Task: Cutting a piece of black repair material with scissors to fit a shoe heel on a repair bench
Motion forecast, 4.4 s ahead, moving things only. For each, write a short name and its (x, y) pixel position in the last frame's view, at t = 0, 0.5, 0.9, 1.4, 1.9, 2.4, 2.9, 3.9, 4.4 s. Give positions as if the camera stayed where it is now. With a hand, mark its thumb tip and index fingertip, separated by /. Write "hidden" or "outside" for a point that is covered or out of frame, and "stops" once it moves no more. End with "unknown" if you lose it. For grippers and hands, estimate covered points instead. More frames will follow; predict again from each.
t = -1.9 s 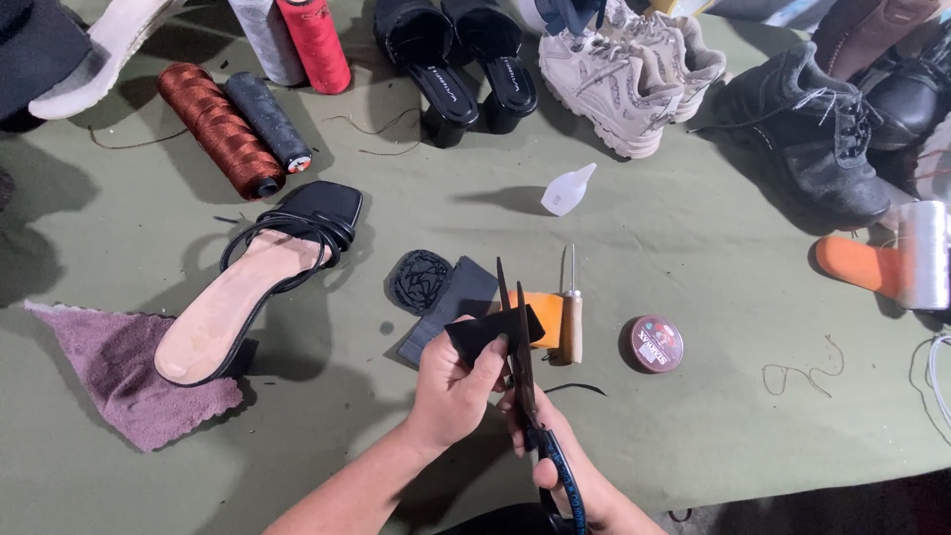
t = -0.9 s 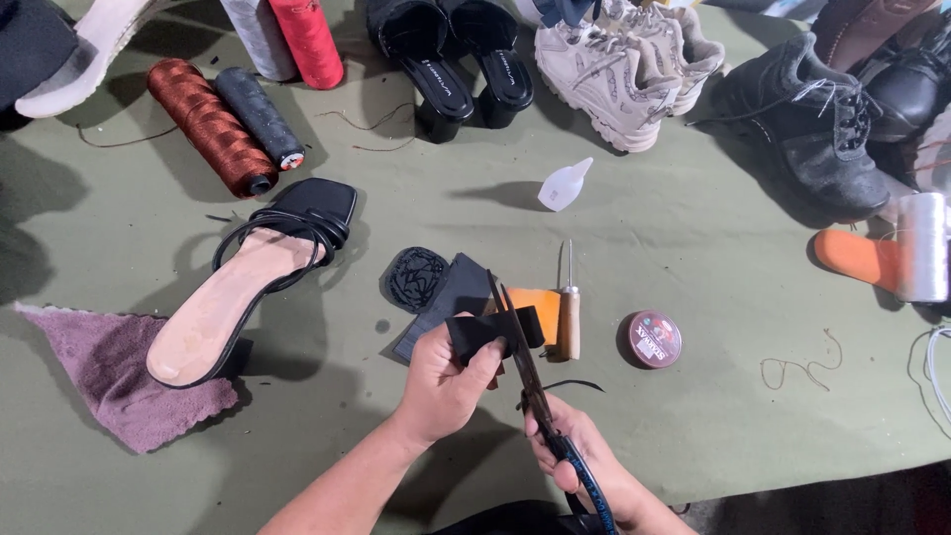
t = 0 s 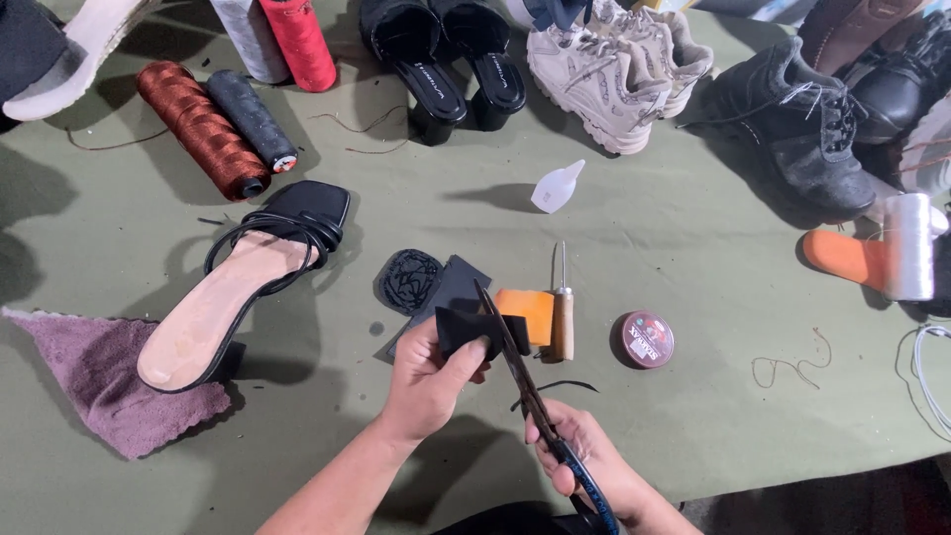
left hand: (482, 343)/(492, 341) (497, 348)/(493, 361) (495, 348)/(492, 356) (494, 350)/(493, 362) (483, 350)/(475, 365) (476, 345)/(470, 360) (479, 338)/(478, 353) (489, 350)/(477, 373) (486, 351)/(474, 376)
right hand: (569, 478)/(532, 446) (574, 474)/(502, 419) (574, 475)/(511, 425) (577, 475)/(521, 439) (567, 478)/(528, 450) (565, 480)/(528, 456) (566, 481)/(524, 453) (578, 486)/(519, 444) (573, 491)/(523, 451)

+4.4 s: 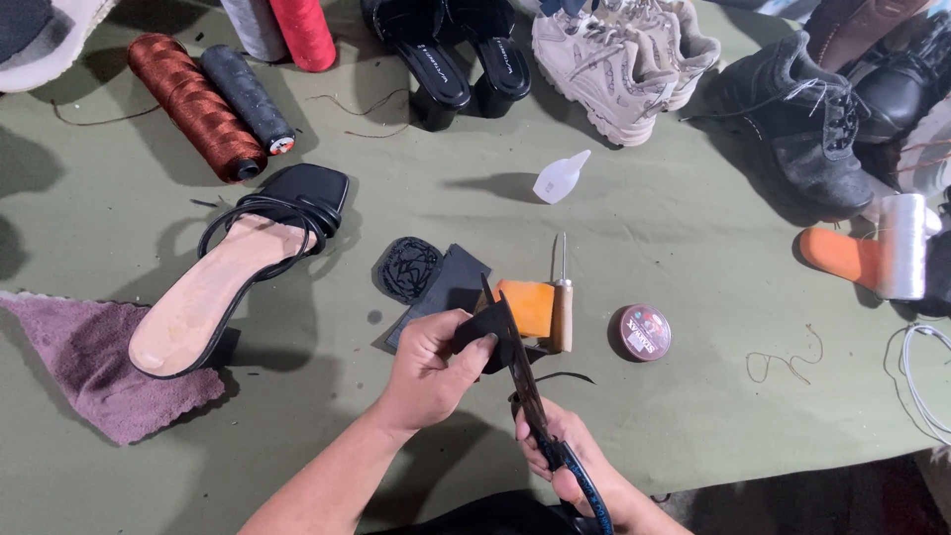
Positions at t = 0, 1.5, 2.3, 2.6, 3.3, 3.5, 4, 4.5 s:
right hand: (575, 479)/(522, 439) (568, 477)/(501, 394) (551, 477)/(493, 394) (532, 488)/(488, 395) (565, 473)/(506, 427) (562, 477)/(506, 432) (549, 470)/(504, 419) (552, 468)/(487, 381)

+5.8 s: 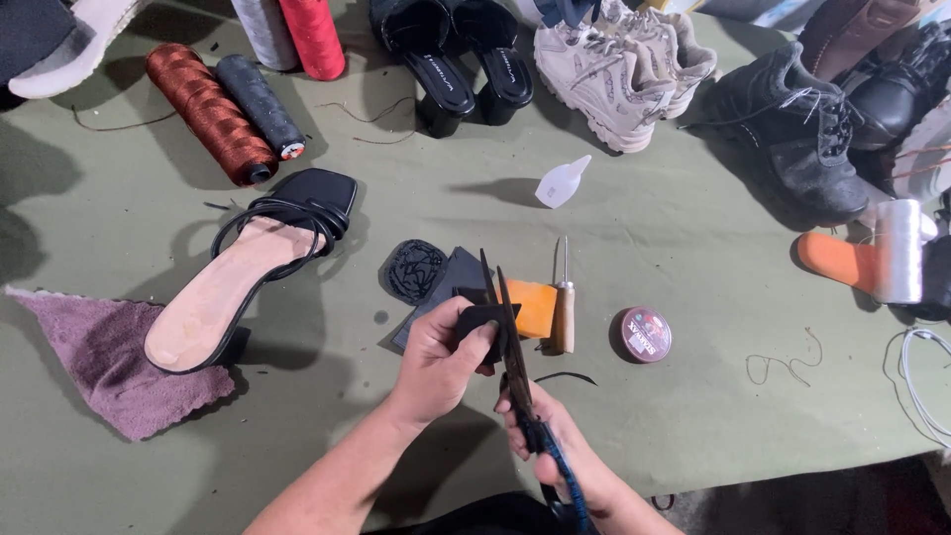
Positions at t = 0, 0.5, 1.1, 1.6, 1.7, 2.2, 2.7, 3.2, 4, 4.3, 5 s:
scissors with blue-black handles: (520, 394) (529, 396) (529, 394) (527, 402) (525, 402) (522, 389) (507, 373) (511, 371) (519, 379) (535, 396) (529, 387)
small black heel repair piece: (481, 322) (496, 335) (495, 333) (489, 338) (489, 338) (486, 322) (469, 306) (460, 304) (477, 318) (497, 342) (511, 329)
left hand: (492, 326)/(486, 342) (507, 342)/(491, 356) (503, 333)/(493, 350) (501, 335)/(490, 350) (501, 335)/(488, 353) (498, 322)/(488, 340) (477, 306)/(469, 323) (445, 307)/(449, 318) (478, 328)/(488, 339) (507, 332)/(513, 339) (528, 328)/(536, 330)
right hand: (549, 465)/(499, 413) (566, 462)/(491, 378) (571, 469)/(492, 382) (570, 476)/(508, 417) (567, 477)/(508, 420) (546, 462)/(501, 400) (486, 424)/(500, 395) (501, 418)/(499, 385) (524, 434)/(503, 399) (543, 468)/(513, 414) (514, 451)/(508, 389)

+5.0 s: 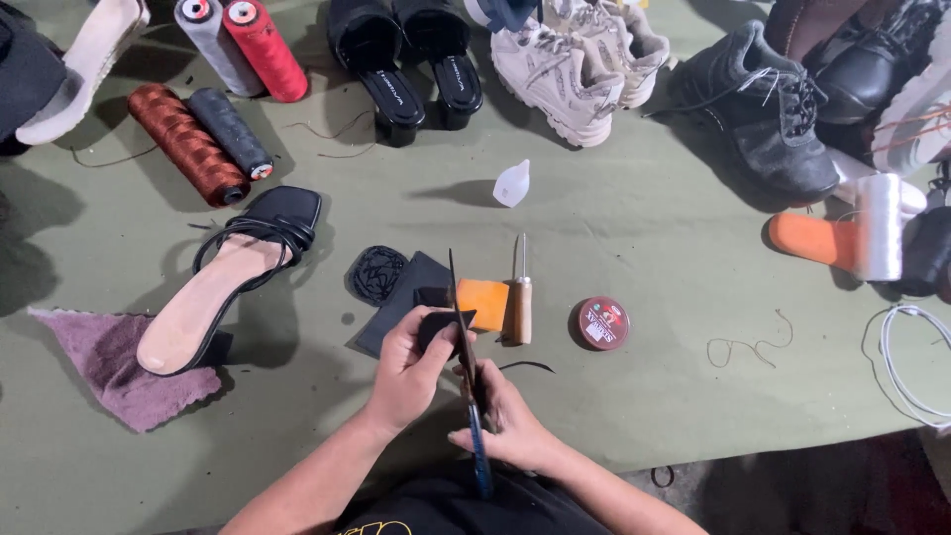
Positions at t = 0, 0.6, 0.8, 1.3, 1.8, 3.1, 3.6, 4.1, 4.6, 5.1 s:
scissors with blue-black handles: (470, 377) (460, 376) (470, 383) (465, 397) stops
small black heel repair piece: (438, 328) (413, 332) (430, 340) (426, 356) (414, 342) (434, 351) (435, 357) (429, 349) (404, 328) (419, 336)
left hand: (453, 327)/(463, 327) (421, 325)/(438, 333) (436, 333)/(451, 340) (436, 351)/(441, 363) (417, 341)/(412, 362) (443, 347)/(430, 370) (445, 349)/(437, 372) (435, 346)/(436, 363) (414, 330)/(415, 341) (426, 331)/(423, 351)
right hand: (452, 435)/(454, 379) (466, 428)/(441, 385) (452, 436)/(443, 386) (500, 469)/(438, 377) (490, 480)/(434, 378) (511, 469)/(434, 389) (511, 474)/(446, 403) (495, 482)/(446, 374) (473, 496)/(452, 367) (499, 485)/(448, 393)

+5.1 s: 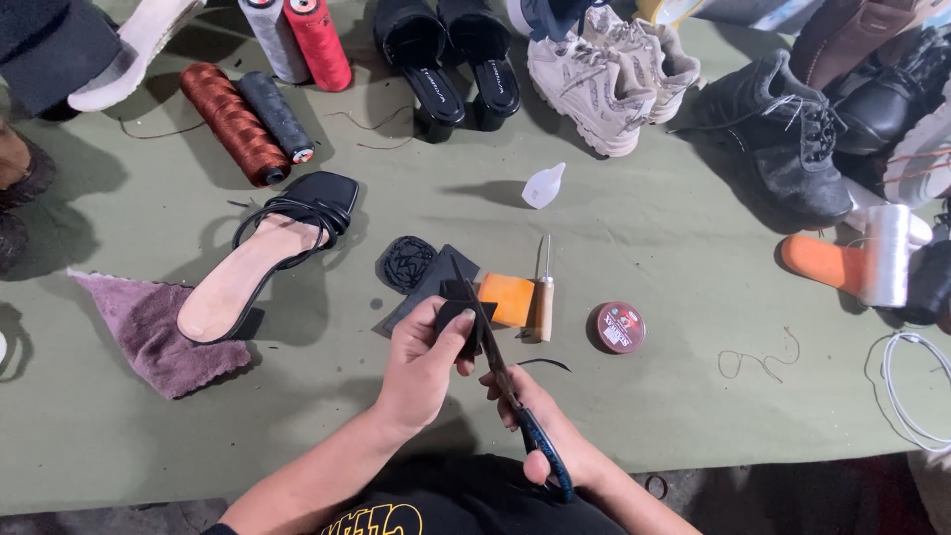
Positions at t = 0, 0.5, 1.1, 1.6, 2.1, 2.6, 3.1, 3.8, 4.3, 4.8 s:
scissors with blue-black handles: (505, 385) (506, 383) (506, 382) (510, 388) (521, 391) (541, 408) (539, 396) (537, 394) (539, 401) (538, 404)
small black heel repair piece: (461, 321) (464, 328) (464, 329) (461, 333) (456, 338) (460, 352) (468, 347) (473, 355) stops
left hand: (467, 316)/(462, 336) (473, 323)/(462, 347) (474, 327)/(468, 342) (472, 324)/(464, 344) (474, 335)/(458, 351) (474, 352)/(462, 363) (484, 338)/(473, 355) (492, 347)/(477, 364) (493, 353)/(481, 368) (488, 356)/(480, 370)
right hand: (543, 462)/(480, 379) (548, 461)/(474, 370) (541, 449)/(498, 407) (540, 449)/(505, 414) (556, 457)/(522, 423) (579, 467)/(549, 433) (581, 455)/(540, 425) (591, 461)/(534, 424) (585, 463)/(544, 431) (578, 465)/(546, 434)

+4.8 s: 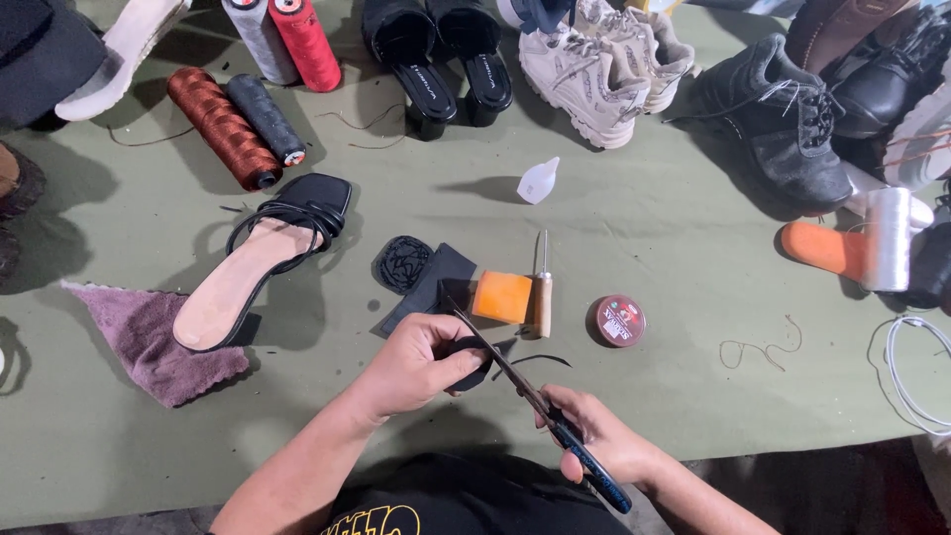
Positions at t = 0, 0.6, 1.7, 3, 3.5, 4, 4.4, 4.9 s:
scissors with blue-black handles: (535, 400) (549, 367) (563, 350) (515, 381) (506, 384) (509, 384) (508, 376) (508, 371)
small black heel repair piece: (467, 360) (460, 293) (502, 358) (437, 304) (431, 309) (453, 317) (460, 320) (460, 314)
left hand: (483, 353)/(475, 368) (437, 297)/(468, 275) (506, 366)/(511, 355) (452, 311)/(437, 333) (448, 310)/(445, 315) (470, 320)/(475, 314) (476, 324)/(479, 321) (476, 318)/(476, 323)
right hand: (575, 460)/(545, 430) (553, 423)/(531, 395) (507, 373)/(527, 359) (498, 440)/(496, 394) (504, 449)/(484, 398) (543, 460)/(480, 387) (551, 463)/(484, 380) (552, 460)/(485, 380)

